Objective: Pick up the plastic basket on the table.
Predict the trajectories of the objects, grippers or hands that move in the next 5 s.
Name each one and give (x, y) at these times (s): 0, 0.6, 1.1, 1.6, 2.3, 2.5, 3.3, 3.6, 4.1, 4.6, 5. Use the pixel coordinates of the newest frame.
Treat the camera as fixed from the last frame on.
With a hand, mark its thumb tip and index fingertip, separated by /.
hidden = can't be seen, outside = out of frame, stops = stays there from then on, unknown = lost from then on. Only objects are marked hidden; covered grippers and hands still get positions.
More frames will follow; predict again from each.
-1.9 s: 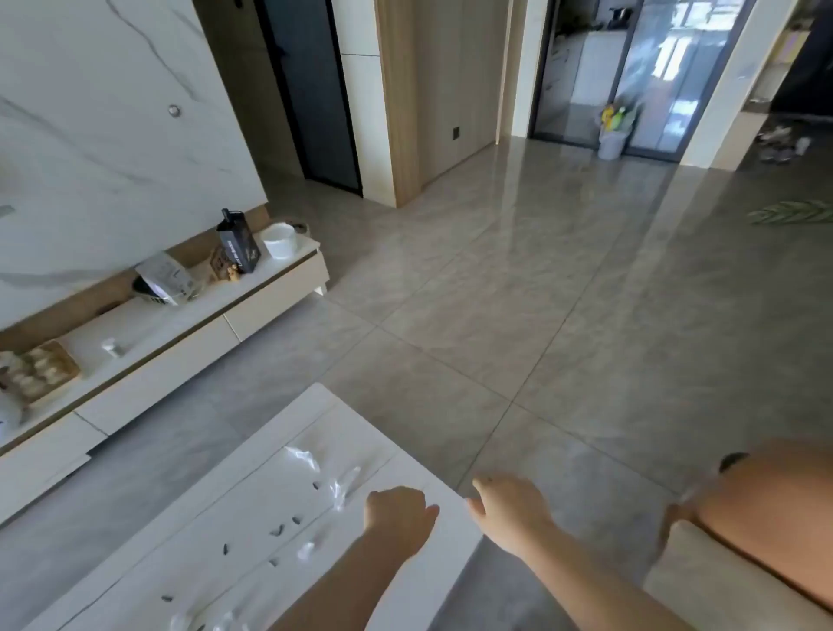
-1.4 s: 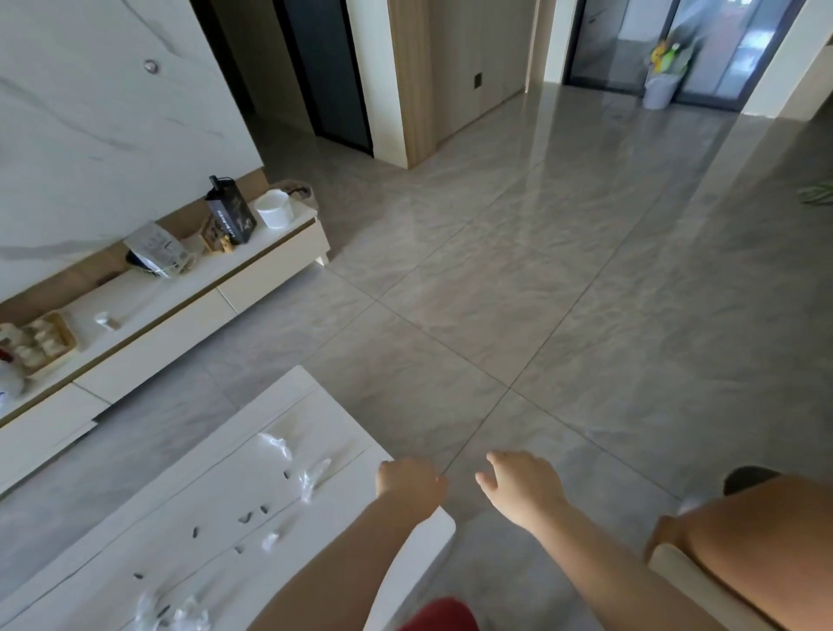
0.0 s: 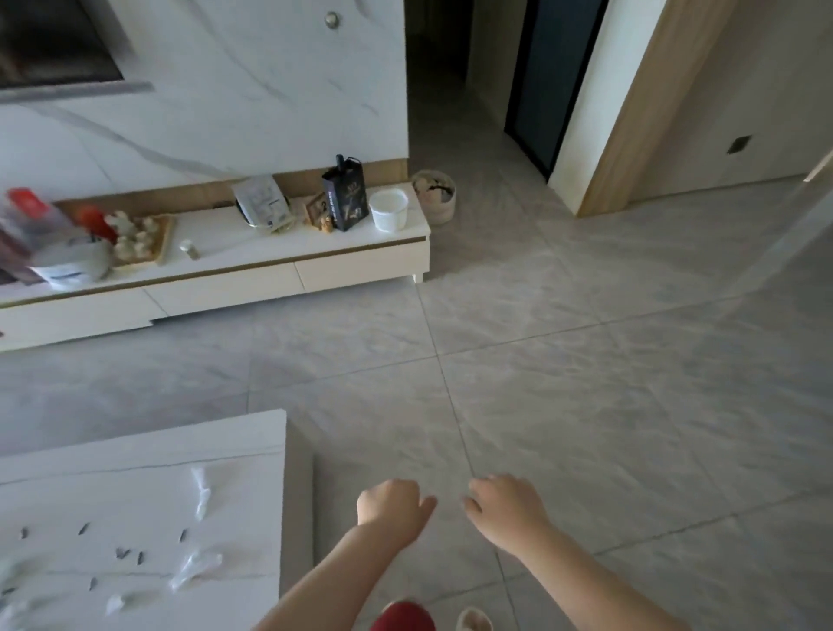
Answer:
white plastic basket: (389, 209) (389, 209) (389, 209) (389, 209) (389, 209) (389, 209) (389, 209) (390, 209) (385, 206) (357, 183) (317, 184)
left hand: (432, 495)/(414, 501) (379, 341)/(368, 355) (390, 269)/(380, 282) (407, 205)/(393, 218) (375, 175)/(367, 190) (376, 171)/(369, 186) (379, 190)/(369, 201) (377, 211)/(367, 219) (371, 209)/(370, 212) (349, 188)/(348, 186) (318, 190)/(317, 194)
right hand: (466, 491)/(480, 496) (411, 339)/(421, 350) (406, 259)/(416, 270) (427, 200)/(437, 203) (393, 168)/(402, 174) (395, 167)/(402, 176) (401, 186)/(405, 188) (403, 203)/(411, 204) (401, 197)/(404, 200) (373, 171)/(374, 173) (331, 164)/(326, 166)

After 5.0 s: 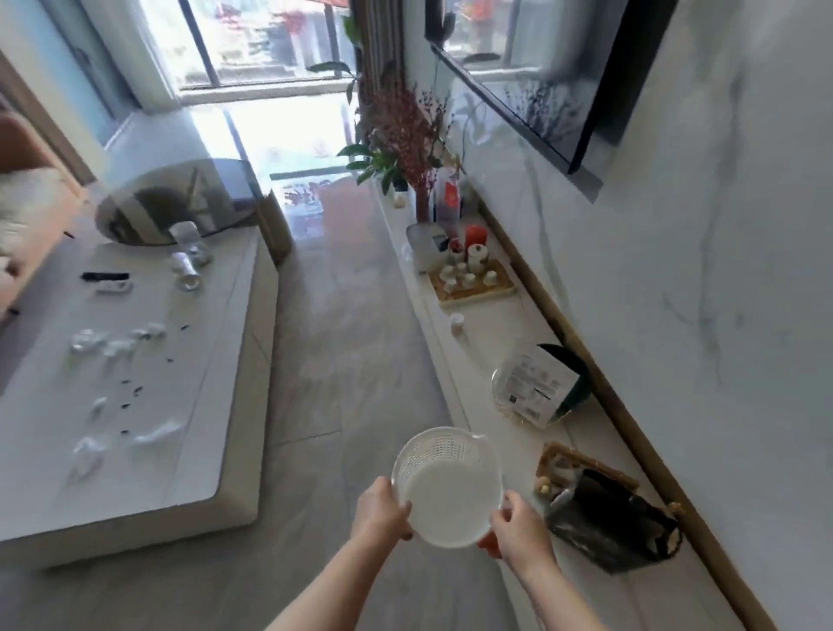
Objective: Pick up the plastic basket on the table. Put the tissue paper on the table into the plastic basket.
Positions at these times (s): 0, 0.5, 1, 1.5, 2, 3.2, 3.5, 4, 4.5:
white plastic basket: (448, 487) (203, 470) (19, 511) outside outside (7, 434) (21, 429) (15, 433) outside
long twisted white tissue: (159, 432) (159, 432) (159, 432) (159, 432) (159, 432) (144, 438) (154, 444) (106, 419) outside
left hand: (399, 499)/(397, 497) (132, 505)/(139, 490) outside outside outside outside outside outside outside
right hand: (494, 512)/(487, 501) (243, 478)/(235, 469) (65, 488)/(56, 487) (44, 450)/(47, 455) (19, 430)/(23, 432) (128, 431)/(138, 428) (136, 438)/(144, 432) (89, 407)/(84, 406) (65, 407)/(62, 405)

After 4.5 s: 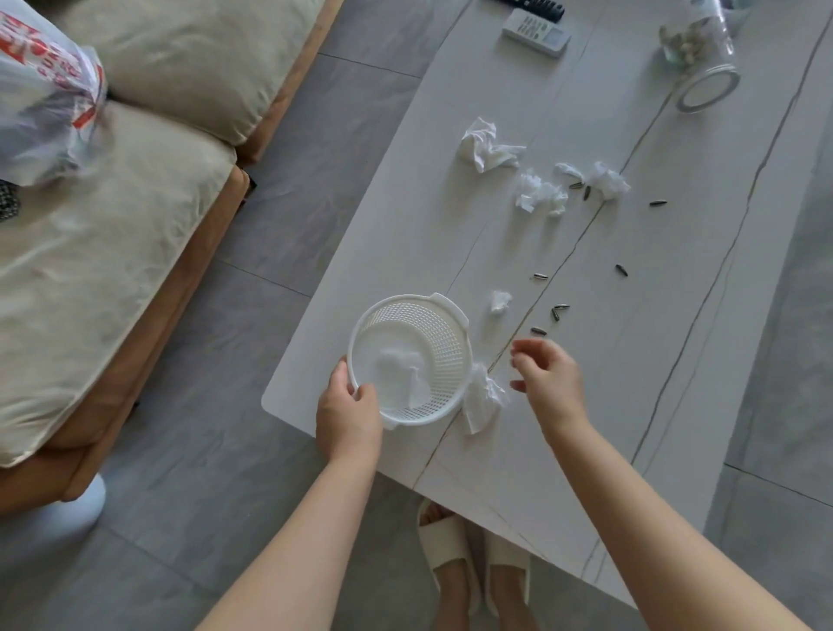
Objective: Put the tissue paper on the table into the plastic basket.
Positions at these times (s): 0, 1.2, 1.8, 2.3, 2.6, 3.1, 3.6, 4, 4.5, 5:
white plastic basket: (410, 359) (426, 322) (422, 273) (440, 266) (477, 261) (578, 317) (646, 386) (613, 340) (641, 245) (579, 234)
small white tissue wad: (498, 302) hidden (496, 303) (501, 246) (451, 271) hidden hidden hidden hidden hidden
left hand: (363, 389)/(359, 360) (386, 347)/(381, 321) (379, 294)/(386, 277) (397, 281)/(396, 262) (432, 278)/(430, 262) (539, 345)/(533, 326) (611, 435)/(626, 427) (596, 390)/(602, 391) (649, 291)/(639, 280) (581, 271)/(557, 263)
right hand: (519, 356)/(510, 344) (496, 282)/(487, 278) (497, 308)/(495, 288) (500, 244)/(499, 246) (506, 273)/(499, 263) (663, 307)/(641, 295) (741, 358)/(709, 341) (735, 271)/(708, 267) (684, 179)/(661, 176) (626, 189)/(594, 182)

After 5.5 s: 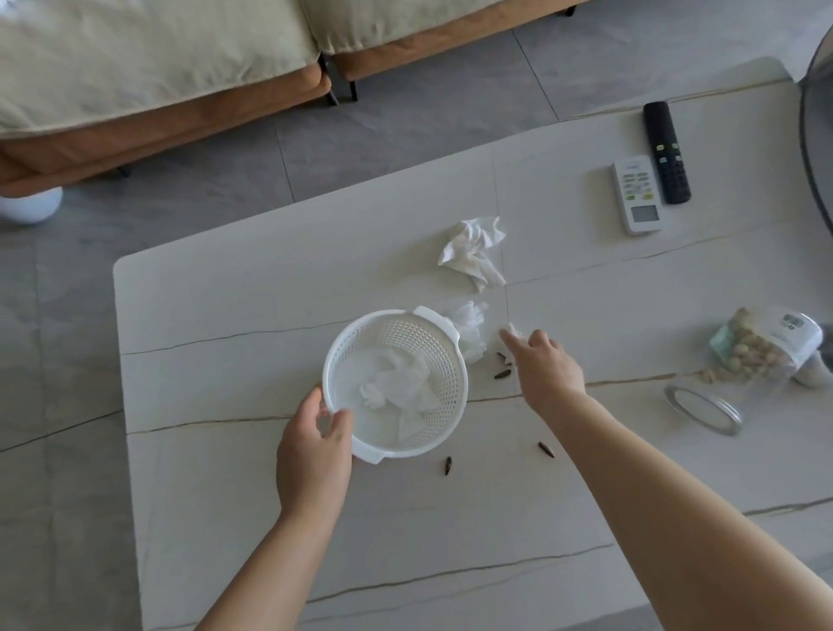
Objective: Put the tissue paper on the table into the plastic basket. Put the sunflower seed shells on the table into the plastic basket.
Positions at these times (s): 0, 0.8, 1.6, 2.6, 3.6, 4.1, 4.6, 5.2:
white plastic basket: (394, 384) (380, 365) (366, 351) (384, 329) (378, 316) (369, 326) (353, 298) (385, 290)
crumpled white tissue: (515, 338) (385, 364) hidden hidden hidden hidden hidden hidden
crumpled white tissue: (469, 328) (469, 328) (462, 321) (381, 321) hidden hidden hidden hidden
crumpled white tissue: (474, 251) (474, 251) (474, 251) (474, 251) (494, 318) (354, 341) hidden hidden
left hand: (347, 412)/(349, 386) (336, 396)/(333, 365) (319, 381)/(320, 355) (342, 360)/(350, 331) (332, 346)/(341, 329) (321, 367)/(333, 347) (312, 342)/(313, 333) (315, 359)/(326, 356)
right hand: (536, 374)/(507, 333) (488, 325)/(490, 303) (471, 368)/(435, 317) (450, 280)/(433, 268) (508, 322)/(492, 314) (398, 326)/(389, 304) (480, 378)/(469, 366) (519, 386)/(512, 355)

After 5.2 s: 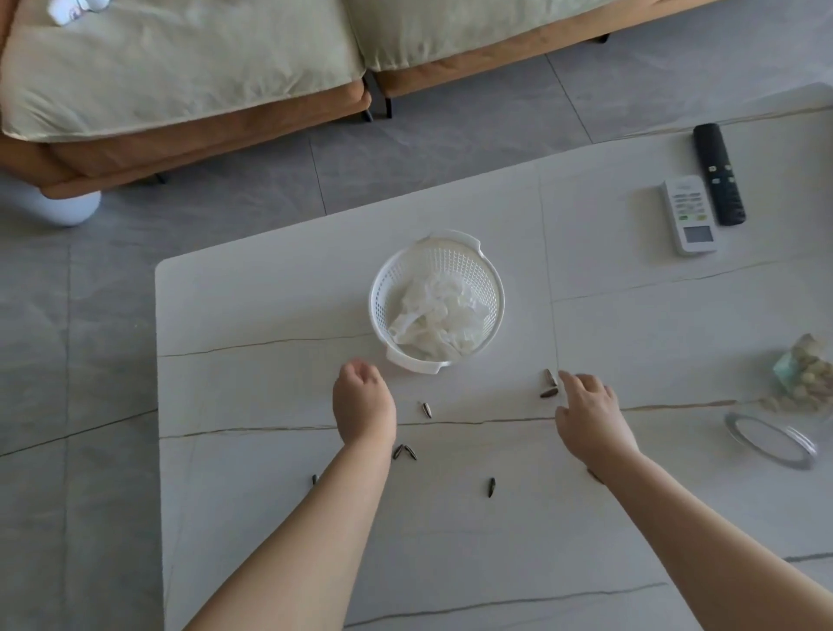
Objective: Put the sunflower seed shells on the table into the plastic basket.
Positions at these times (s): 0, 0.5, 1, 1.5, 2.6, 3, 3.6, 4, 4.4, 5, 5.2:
bunch of sunflower seed shells: (549, 386) (549, 386) (549, 386) (460, 441) (439, 442) (454, 453) (455, 421) (452, 430) stops
left hand: (361, 368)/(370, 366) (446, 458)/(437, 404) (361, 476)/(340, 431) (431, 492)/(413, 438) (432, 485)/(432, 429) (426, 477)/(416, 415) (449, 440)/(437, 402) (450, 459)/(426, 404) (452, 462)/(439, 424) (436, 436)/(438, 434) (437, 440)/(442, 439)
right hand: (570, 406)/(561, 374) (497, 459)/(488, 403) (582, 494)/(589, 436) (485, 510)/(481, 446) (469, 478)/(440, 431) (483, 489)/(488, 448) (479, 426)/(453, 403) (475, 449)/(456, 405) (450, 464)/(437, 419) (461, 438)/(454, 437) (460, 437)/(460, 440)

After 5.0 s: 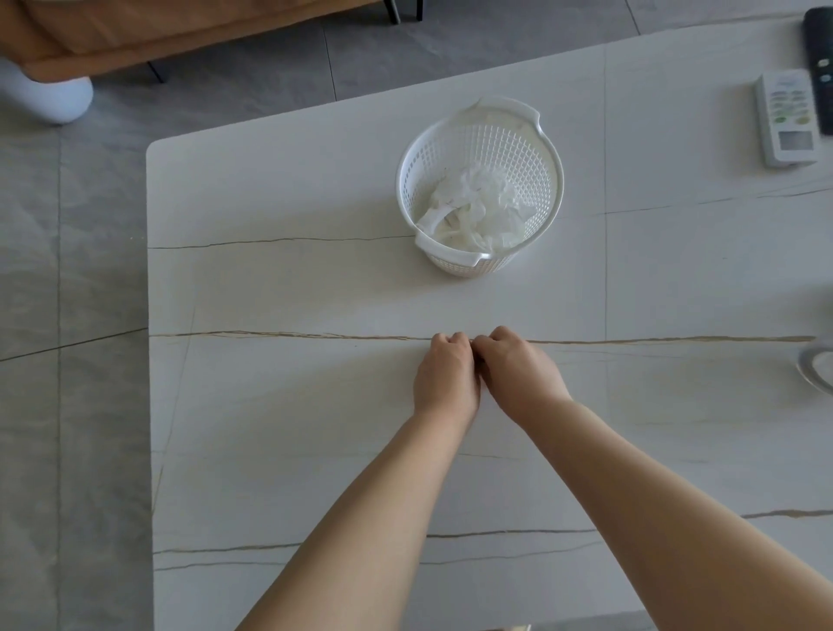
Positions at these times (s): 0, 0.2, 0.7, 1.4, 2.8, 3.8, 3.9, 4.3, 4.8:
bunch of sunflower seed shells: (478, 360) (477, 358) (493, 317) hidden (486, 233) stops
few sunflower seed shells: hidden hidden hidden (489, 355) (475, 357) (488, 340) (486, 312) (495, 154) (486, 201)
left hand: (460, 353)/(461, 353) (462, 357)/(465, 359) (480, 301)/(492, 295) (488, 187)/(479, 152) (467, 356)/(476, 363) (459, 345)/(483, 328) (456, 317)/(482, 298) (473, 158)/(495, 130) (407, 206)/(412, 176)
right hand: (489, 358)/(479, 357) (487, 357)/(486, 361) (507, 308)/(502, 307) (536, 173)/(507, 156) (489, 379)/(481, 366) (489, 342)/(486, 341) (487, 313)/(489, 314) (507, 161)/(479, 154) (583, 204)/(562, 182)

